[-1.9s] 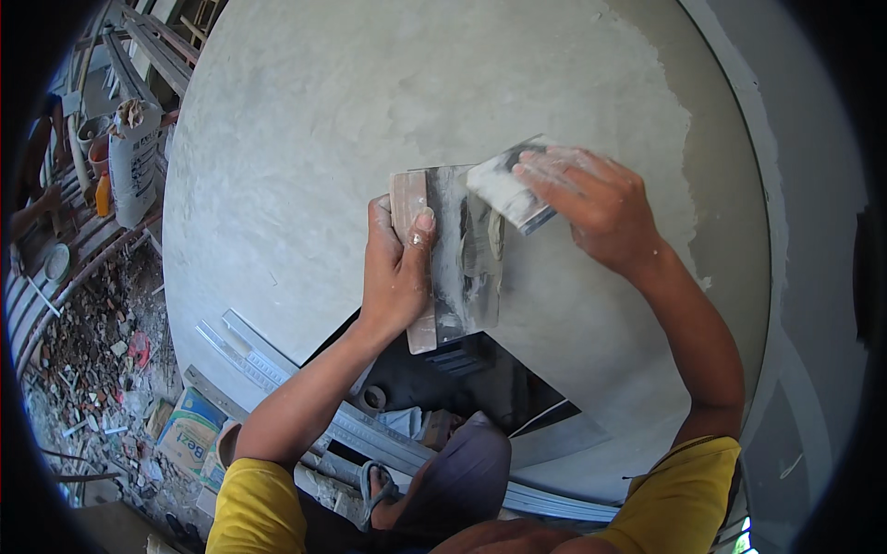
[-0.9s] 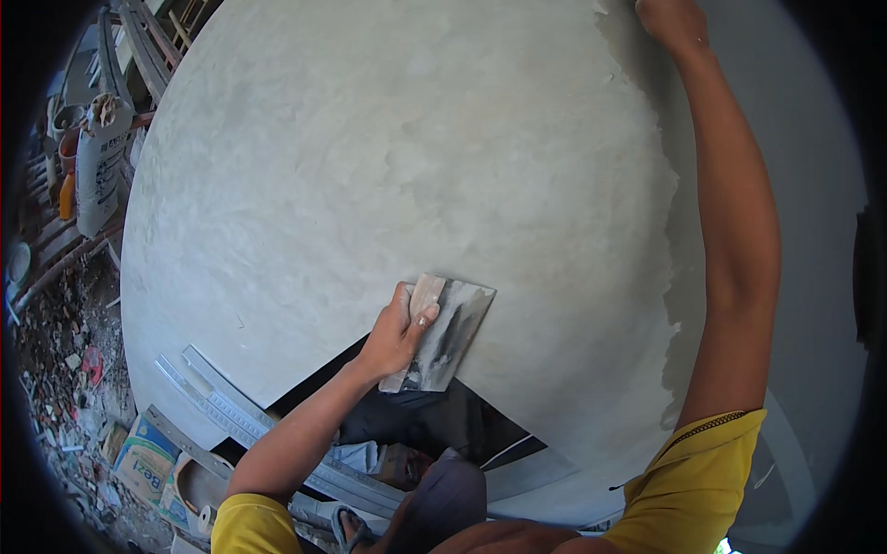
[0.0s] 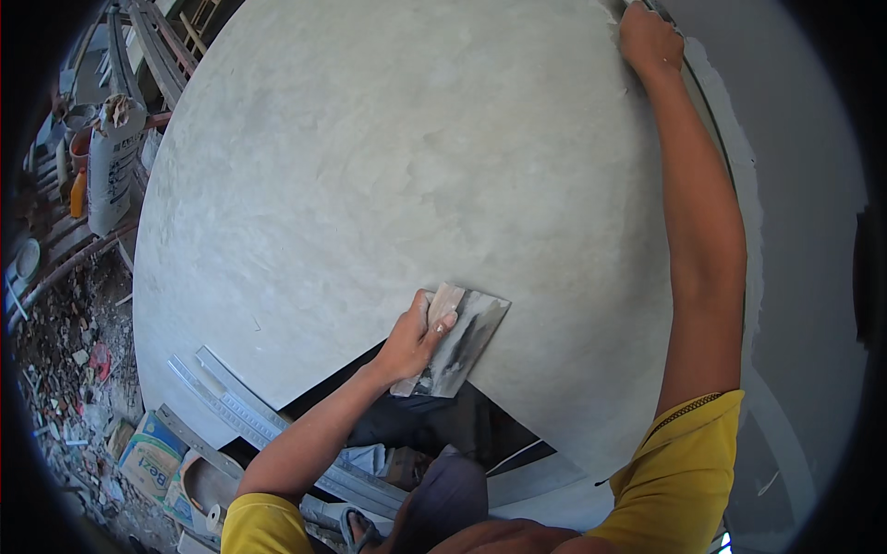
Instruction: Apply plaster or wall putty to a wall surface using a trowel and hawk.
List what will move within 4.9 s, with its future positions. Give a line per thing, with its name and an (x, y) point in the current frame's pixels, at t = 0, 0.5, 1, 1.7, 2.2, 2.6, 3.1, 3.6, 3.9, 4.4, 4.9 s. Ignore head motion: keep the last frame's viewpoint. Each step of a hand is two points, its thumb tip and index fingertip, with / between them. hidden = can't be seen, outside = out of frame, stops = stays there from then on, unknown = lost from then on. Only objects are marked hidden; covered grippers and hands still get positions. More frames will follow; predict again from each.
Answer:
wide plaster blade with wooden grip (hawk): (453, 341) (453, 340) (455, 340) (405, 301) (431, 280) (418, 272) (422, 275) (414, 272) (415, 273) (417, 275) (440, 289)
small metal putty scraper: (640, 11) (640, 6) (647, 16) (451, 282) (520, 252) (651, 38) (651, 27) (635, 23) (640, 12) (608, 16) (556, 16)
left hand: (452, 315)/(437, 302) (450, 315)/(436, 301) (450, 315)/(436, 301) (379, 241)/(416, 250) (398, 238)/(387, 228) (370, 227)/(366, 224) (380, 233)/(373, 225) (371, 229)/(366, 220) unknown
right hand: (633, 18)/(638, 20) (627, 17)/(633, 17) (630, 21)/(630, 25) (488, 272)/(459, 242) (541, 265)/(513, 248) (659, 65)/(659, 56) (650, 46)/(654, 42) (635, 44)/(638, 40) (638, 27)/(642, 25) (612, 30)/(615, 29) (570, 27)/(574, 26)

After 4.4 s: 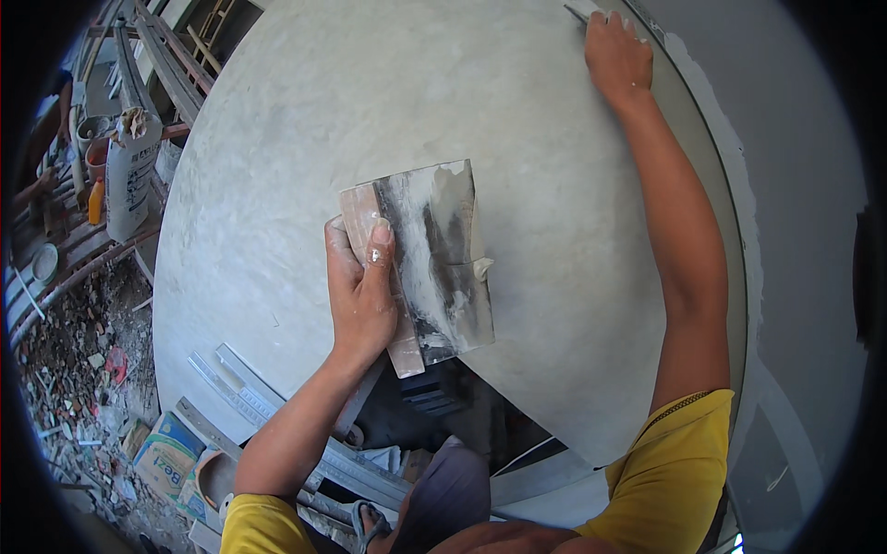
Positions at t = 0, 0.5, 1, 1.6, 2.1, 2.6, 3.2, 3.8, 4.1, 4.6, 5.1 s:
wide plaster blade with wooden grip (hawk): (420, 265) (441, 277) (446, 286) (457, 300) (462, 303) (467, 306) (467, 310) (449, 335) (522, 381) (509, 353) (443, 342)
small metal putty scraper: (593, 18) (544, 22) (646, 54) (666, 75) (635, 128) (613, 167) (637, 203) (535, 348) (550, 387) (617, 382) (518, 375)
left hand: (382, 226)/(376, 218) (407, 238)/(399, 231) (412, 246)/(406, 236) (428, 261)/(418, 248) unknown
right hand: (598, 31)/(601, 30) (558, 31)/(563, 30) (649, 71)/(651, 66) (668, 94)/(671, 89) (642, 142)/(646, 122) (625, 184)/(628, 159) (642, 227)/(645, 197) (538, 364)/(539, 340) (563, 386)/(554, 370) (611, 396)/(617, 383) (518, 384)/(516, 364)

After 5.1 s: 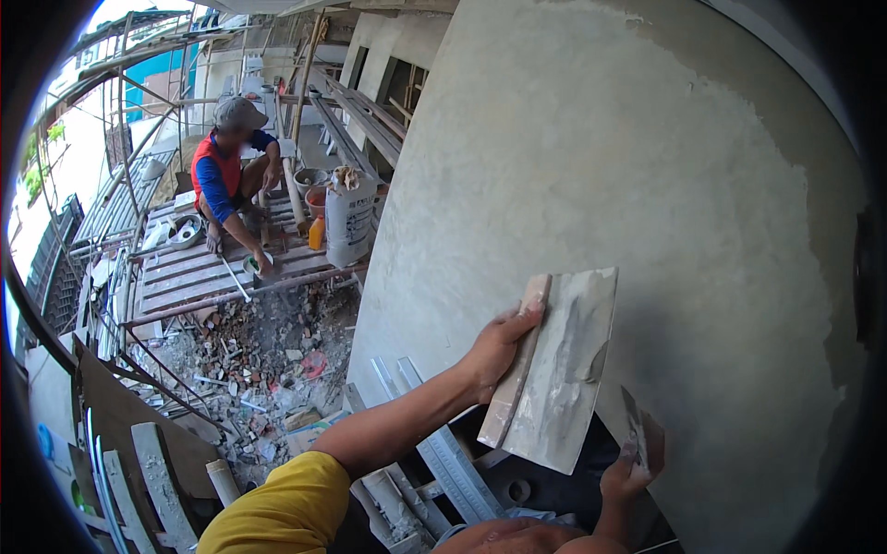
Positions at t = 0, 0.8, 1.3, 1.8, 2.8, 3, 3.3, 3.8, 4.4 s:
wide plaster blade with wooden grip (hawk): (554, 368) (494, 368) (494, 400) (517, 405) (576, 396) (578, 394) (579, 393) (574, 392) (566, 391)
small metal putty scraper: (635, 429) (581, 410) (551, 401) (694, 161) outside outside outside (586, 23) (552, 75)
left hand: (540, 305)/(555, 315) (460, 337)/(459, 329) (488, 428)/(496, 417) (504, 380)/(491, 373) (582, 381)/(578, 336) (583, 380)/(580, 333) (582, 382)/(580, 335) (579, 378)/(576, 331) (570, 372)/(570, 325)
right hand: (630, 439)/(637, 417) (609, 415)/(598, 397) (567, 409)/(550, 385) (708, 210)/(708, 159) outside outside outside (577, 23)/(583, 15) (545, 94)/(554, 82)

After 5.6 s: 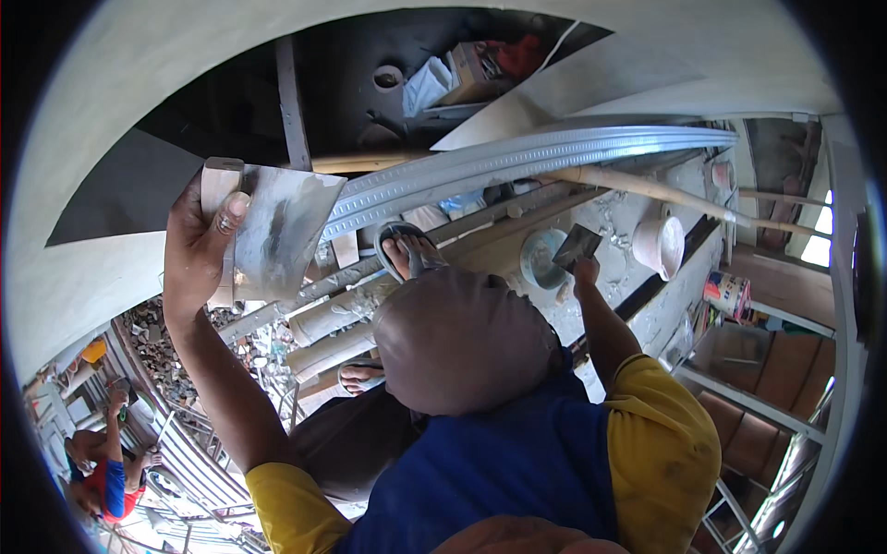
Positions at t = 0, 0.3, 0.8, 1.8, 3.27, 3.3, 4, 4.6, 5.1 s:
wide plaster blade with wooden grip (hawk): (270, 233) (274, 243) (226, 253) (311, 303) (315, 307) (316, 306) (309, 276) (301, 292) (322, 324)
small metal putty scraper: (577, 248) (551, 268) (505, 260) (344, 234) (333, 273) (331, 276) (299, 245) (364, 220) (321, 235)
blue plaster bowl: (546, 258) (546, 258) (544, 222) (293, 268) stops
left hand: (235, 194)/(234, 177) (266, 197)/(263, 185) (204, 206)/(205, 198) (262, 279)/(286, 262) (271, 277)/(297, 262) (271, 276)/(297, 260) (260, 257)/(286, 249) (256, 268)/(281, 262) (280, 285)/(309, 285)
right hand: (573, 251)/(575, 251) (566, 272)/(565, 276) (575, 221)/(581, 220) (352, 236)/(342, 229) (360, 272)/(361, 269) (354, 273)/(355, 270) (328, 226)/(291, 235) (362, 210)/(357, 207) (324, 226)/(316, 213)

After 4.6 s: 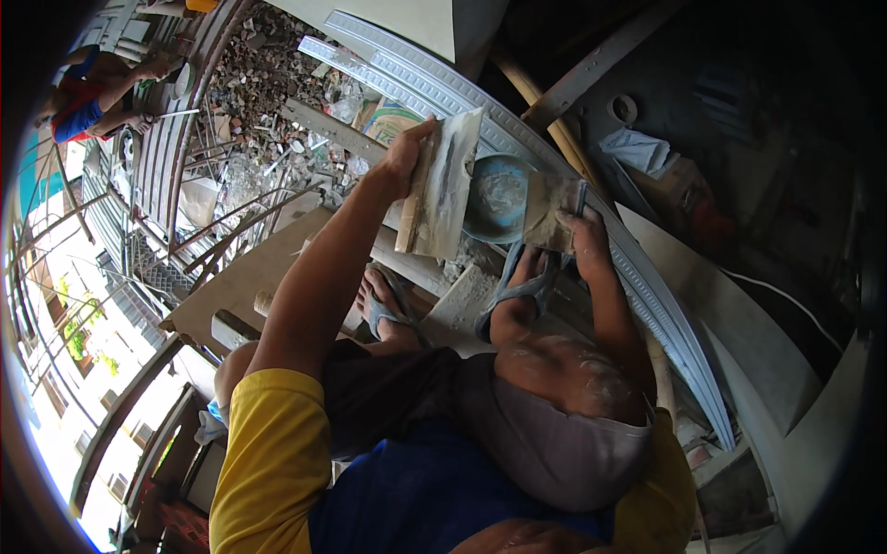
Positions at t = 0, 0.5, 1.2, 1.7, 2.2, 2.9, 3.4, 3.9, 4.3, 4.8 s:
wide plaster blade with wooden grip (hawk): (442, 184) (417, 222) (446, 203) (450, 205) (446, 202) stops
small metal putty scraper: (554, 212) (516, 174) (499, 177) (508, 178) (515, 172) (513, 178) (510, 176) (509, 176) (498, 208) (494, 204)
left hand: (436, 117)/(460, 143) (430, 153)/(448, 184) (441, 133)/(471, 153) (448, 131)/(477, 154) (447, 131)/(476, 154) (444, 133)/(475, 156) (445, 133)/(477, 156) (445, 132)/(476, 151) (444, 137)/(472, 155) (440, 135)/(468, 157)
right hand: (566, 207)/(562, 196) (529, 174)/(534, 155) (488, 212)/(488, 201) (493, 209)/(494, 200) (492, 197)/(496, 189) (484, 209)/(489, 205) (487, 203)/(490, 198) (496, 195)/(495, 187) (484, 223)/(484, 219) (473, 217)/(476, 215)

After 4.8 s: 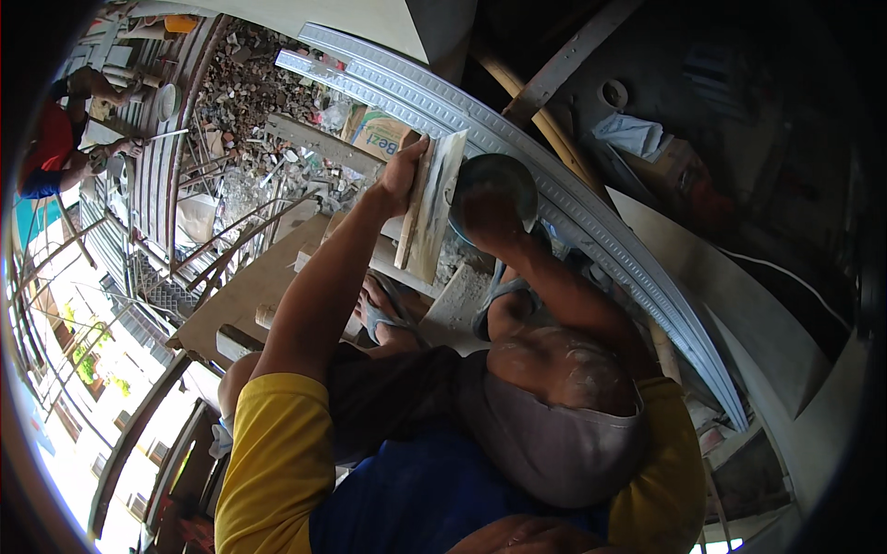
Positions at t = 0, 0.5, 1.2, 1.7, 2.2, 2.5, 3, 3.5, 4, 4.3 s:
wide plaster blade with wooden grip (hawk): (431, 204) (432, 185) (424, 171) (416, 201) (393, 198) (421, 198) stops
small metal putty scraper: (482, 202) (495, 188) (556, 191) (522, 194) (497, 186) (484, 189) (464, 189) (459, 197) (476, 179) (460, 209)
left hand: (422, 138)/(452, 157) (412, 124)/(440, 141) (410, 114)/(439, 135) (418, 140)/(442, 164) (396, 138)/(426, 154) (421, 135)/(450, 148) (423, 138)/(450, 151) (422, 138)/(451, 153) (414, 140)/(441, 151) (424, 138)/(451, 151)
right hand: (462, 218)/(465, 215) (510, 198)/(501, 181) (564, 197)/(564, 183) (530, 199)/(530, 187) (505, 199)/(507, 182) (483, 201)/(484, 186) (470, 206)/(472, 192) (464, 211)/(467, 202) (462, 208)/(464, 195) (470, 220)/(471, 210)

